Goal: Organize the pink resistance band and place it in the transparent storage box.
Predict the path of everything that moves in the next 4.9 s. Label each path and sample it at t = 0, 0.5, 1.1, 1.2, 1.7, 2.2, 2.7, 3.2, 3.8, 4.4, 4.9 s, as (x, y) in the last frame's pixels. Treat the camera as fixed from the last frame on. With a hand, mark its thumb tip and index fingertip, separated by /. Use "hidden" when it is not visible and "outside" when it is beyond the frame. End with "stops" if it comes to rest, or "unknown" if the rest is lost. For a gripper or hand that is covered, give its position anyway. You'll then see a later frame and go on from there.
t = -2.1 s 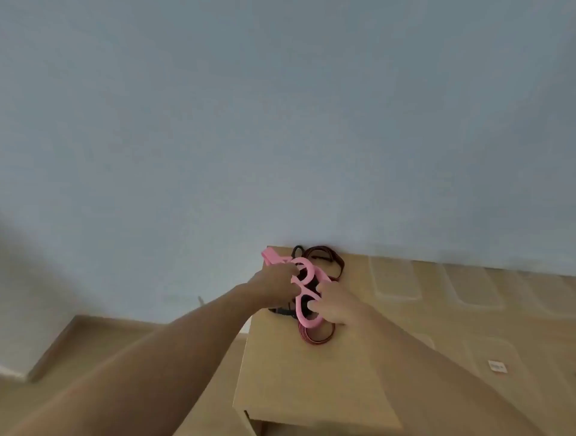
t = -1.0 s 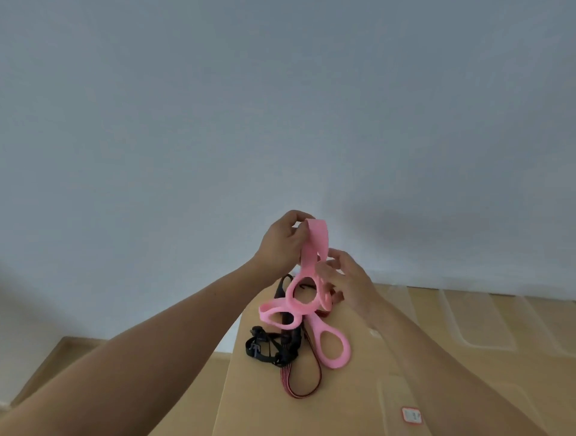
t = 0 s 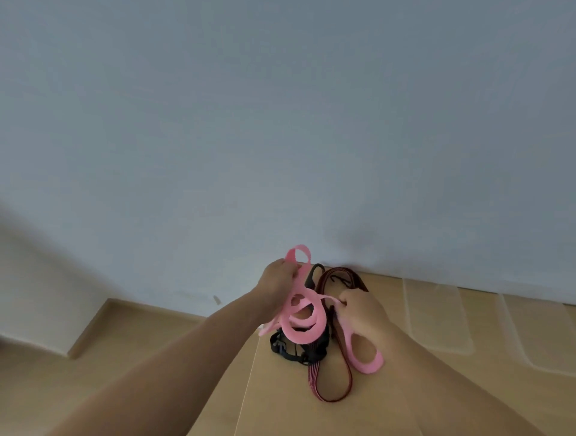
bunch of pink resistance bands: (308, 312) (338, 255) (380, 274) (401, 291) (473, 411) outside outside (443, 429) (454, 431) (463, 418) (463, 418)
black bungee cord: (299, 344) (299, 344) (299, 344) (299, 344) (299, 344) (299, 344) (299, 344) (299, 344) (299, 344) (316, 313) (298, 278)
red striped bungee strap: (333, 333) (333, 333) (333, 333) (333, 333) (333, 333) (333, 333) (333, 333) (333, 333) (333, 333) (344, 322) (332, 321)
left hand: (295, 273)/(298, 277) (340, 237)/(340, 237) (407, 241)/(407, 233) (436, 259)/(432, 251) (483, 370)/(464, 370) (469, 406)/(442, 397) (457, 435)/(420, 417) (425, 409)/(421, 403) (419, 393)/(406, 365) (319, 331)/(306, 311) (299, 293)/(293, 291)
right hand: (338, 301)/(346, 314) (364, 207)/(353, 207) (436, 255)/(402, 262) (440, 284)/(426, 282) (520, 398)/(519, 416) (492, 429)/outside (491, 425)/outside (478, 432)/outside (470, 399)/(488, 375) (335, 347)/(339, 334) (336, 326)/(337, 319)

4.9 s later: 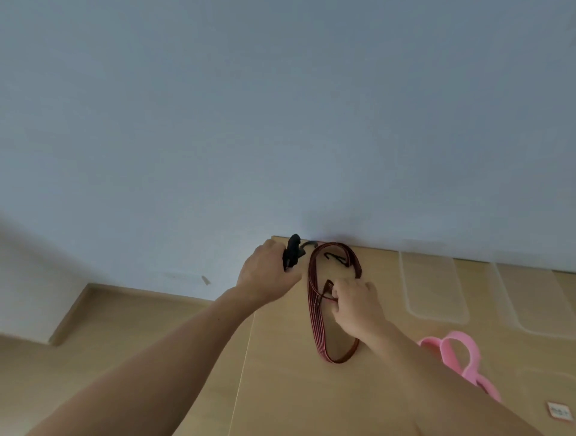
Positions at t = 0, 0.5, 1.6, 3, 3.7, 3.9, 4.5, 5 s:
black bungee cord: (292, 253) (323, 274) outside outside outside outside outside outside
red striped bungee strap: (329, 297) (367, 285) outside outside outside outside outside outside
left hand: (295, 270)/(288, 268) (336, 261)/(338, 242) outside outside outside outside outside outside
right hand: (332, 301)/(333, 294) (384, 251)/(371, 249) unknown

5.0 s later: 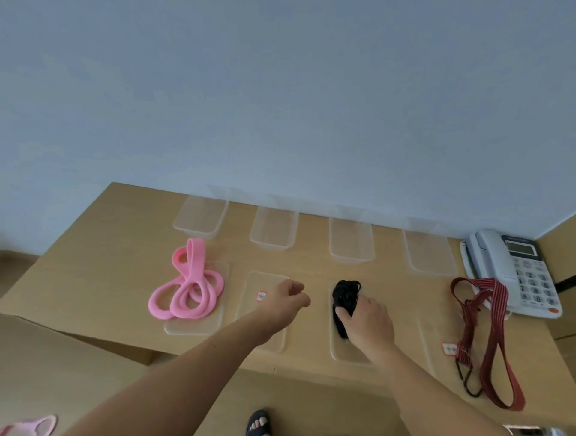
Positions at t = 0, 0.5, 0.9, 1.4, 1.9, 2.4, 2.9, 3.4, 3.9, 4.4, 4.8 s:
left hand: (306, 300)/(302, 287) (193, 350)/(184, 324) outside outside outside outside outside outside outside outside outside
right hand: (340, 304)/(357, 303) (239, 315)/(246, 294) outside/(30, 414) outside outside outside outside outside outside outside outside

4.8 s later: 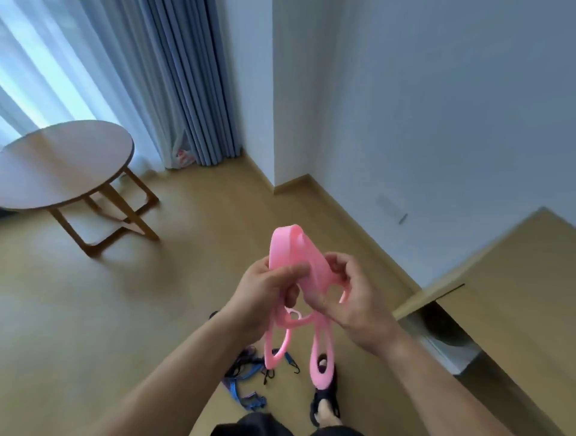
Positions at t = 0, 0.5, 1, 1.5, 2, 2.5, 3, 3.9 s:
pink resistance band: (283, 283) (446, 361) outside outside outside outside outside hidden
pink resistance band: (318, 292) (488, 408) outside outside outside outside outside outside
left hand: (309, 271)/(304, 277) (470, 350)/(498, 355) outside outside outside outside outside (301, 321)/(292, 309)
right hand: (305, 294)/(317, 266) (520, 395)/(519, 401) outside outside outside outside outside (353, 324)/(338, 296)

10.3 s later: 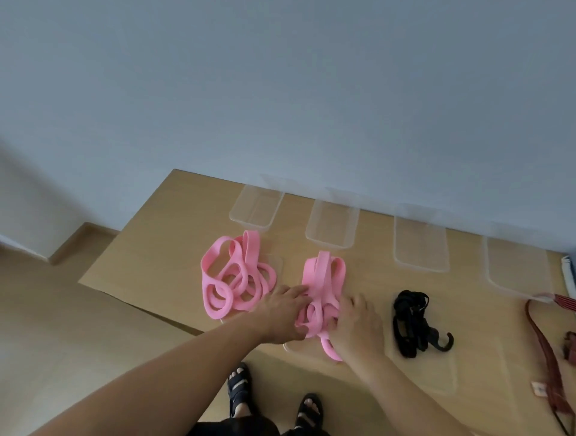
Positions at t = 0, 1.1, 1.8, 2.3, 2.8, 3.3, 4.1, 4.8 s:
left hand: (307, 330)/(312, 296) outside outside outside outside outside outside outside
right hand: (334, 313)/(338, 306) outside outside outside outside outside outside outside

